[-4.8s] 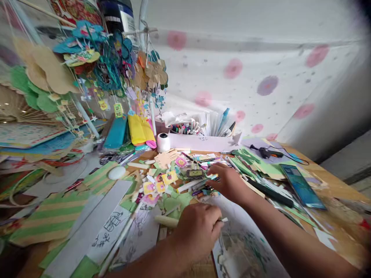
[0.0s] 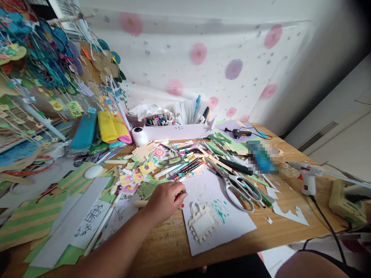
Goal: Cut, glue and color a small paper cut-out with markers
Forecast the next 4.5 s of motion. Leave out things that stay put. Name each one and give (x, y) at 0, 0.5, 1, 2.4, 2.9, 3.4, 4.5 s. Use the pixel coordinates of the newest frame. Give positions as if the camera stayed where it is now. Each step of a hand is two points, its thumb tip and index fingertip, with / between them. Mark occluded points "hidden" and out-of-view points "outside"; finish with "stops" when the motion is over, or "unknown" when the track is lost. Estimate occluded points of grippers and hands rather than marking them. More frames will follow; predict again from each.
cream multicolor pen: (145, 204) (144, 205) (145, 205) (142, 207) (138, 208) (158, 212) (158, 212)
white tissue sheet: (148, 111) (148, 111) (148, 111) (148, 111) (143, 113) (183, 127) (240, 128)
left hand: (183, 194)/(182, 198) (184, 194)/(182, 198) (183, 193)/(183, 197) (180, 193)/(180, 197) (179, 190)/(176, 193) (166, 171)/(170, 172) (197, 188)/(199, 180)

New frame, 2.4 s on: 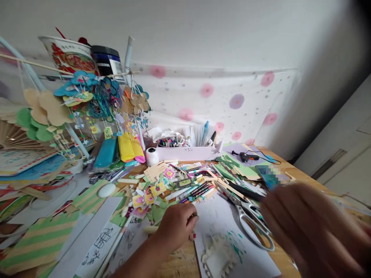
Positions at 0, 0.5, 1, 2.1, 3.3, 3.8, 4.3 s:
cream multicolor pen: (155, 230) (153, 231) (171, 233) stops
white tissue sheet: (163, 132) (160, 135) (197, 150) (254, 157) outside outside outside
left hand: (193, 218)/(193, 222) (191, 214)/(188, 218) (183, 192)/(185, 193) (211, 213)/(212, 205) unknown

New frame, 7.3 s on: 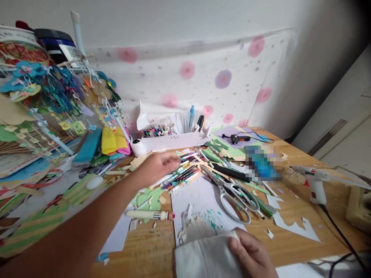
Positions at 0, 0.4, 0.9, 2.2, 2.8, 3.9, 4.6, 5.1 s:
left hand: (180, 163)/(181, 161) (189, 243)/(184, 249) outside/(188, 273) outside outside outside outside outside

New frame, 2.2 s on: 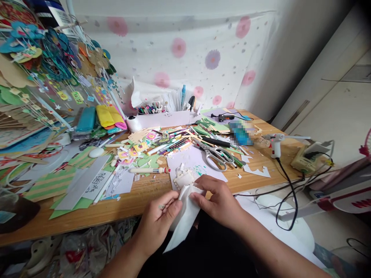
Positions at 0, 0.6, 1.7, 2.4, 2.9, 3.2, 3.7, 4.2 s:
white tissue sheet: (184, 216) (180, 216) (168, 227) (176, 226) (179, 214) (177, 215) (160, 204) (161, 205)
large silver scissors: (212, 154) (212, 154) (212, 154) (212, 154) (212, 154) (212, 154) (210, 153) (218, 200)
left hand: (184, 202)/(183, 209) (178, 194)/(179, 203) (178, 206)/(184, 200) (184, 215)/(190, 217) (183, 207)/(182, 215) (186, 208)/(185, 215) (173, 185)/(173, 189) (176, 188)/(177, 192)
right hand: (192, 194)/(194, 199) (190, 192)/(191, 185) (194, 202)/(183, 184) (187, 195)/(195, 193) (183, 199)/(186, 200) (188, 194)/(188, 200) (213, 157)/(212, 151) (225, 219)/(219, 189)

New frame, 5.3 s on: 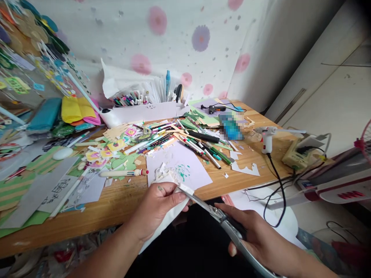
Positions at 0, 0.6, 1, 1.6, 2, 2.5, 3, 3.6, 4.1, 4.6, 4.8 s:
white tissue sheet: (168, 216) (177, 210) (175, 210) (167, 209) (156, 206) (110, 161) stops
large silver scissors: (223, 220) (232, 209) (230, 209) (223, 212) (221, 204) (230, 179) (207, 158) stops
thin white tissue strip: hidden hidden hidden hidden hidden (183, 184) (181, 170) (152, 159) (144, 151) (147, 150) (148, 152)
left hand: (190, 194)/(188, 203) (203, 186)/(196, 194) (200, 181)/(196, 192) (192, 182)/(184, 193) (182, 178)/(176, 190) (159, 163)/(163, 158) (174, 171)/(176, 174) (149, 152)/(151, 154) (137, 141)/(140, 143) (150, 150)/(148, 158) (150, 150)/(150, 158)
right hand: (224, 250)/(210, 208) (232, 230)/(223, 217) (228, 229)/(226, 222) (225, 240)/(212, 219) (225, 224)/(210, 215) (228, 184)/(224, 167) (211, 161)/(210, 154) (160, 155)/(160, 154) (140, 144)/(150, 150) (143, 143)/(152, 149) (142, 148)/(152, 150)

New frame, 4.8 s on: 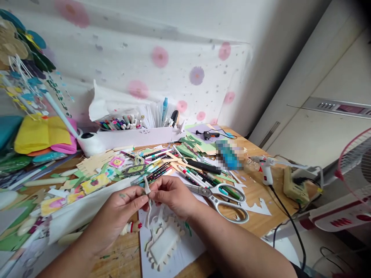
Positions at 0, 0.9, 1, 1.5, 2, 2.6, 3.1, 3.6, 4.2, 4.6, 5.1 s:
thin white tissue strip: (148, 198) (146, 197) (145, 194) (135, 192) (141, 192) (117, 180) (140, 191) (135, 197) (133, 198) (145, 197) (139, 201)
left hand: (150, 194)/(147, 203) (147, 194)/(145, 201) (144, 193)/(142, 198) (113, 181)/(107, 191) (132, 189)/(131, 186) (112, 193)/(109, 180) (138, 198)/(137, 185) (138, 187)/(130, 181) (134, 184)/(127, 181) (132, 189)/(134, 181) (147, 193)/(144, 194)
right hand: (144, 196)/(153, 193) (146, 192)/(155, 194) (147, 191)/(155, 193) (161, 189)/(163, 190) (159, 194)/(151, 183) (172, 175)/(175, 168) (143, 198)/(145, 197) (137, 199)/(137, 209) (131, 207)/(137, 212) (144, 195)/(147, 198) (133, 207)/(140, 214)

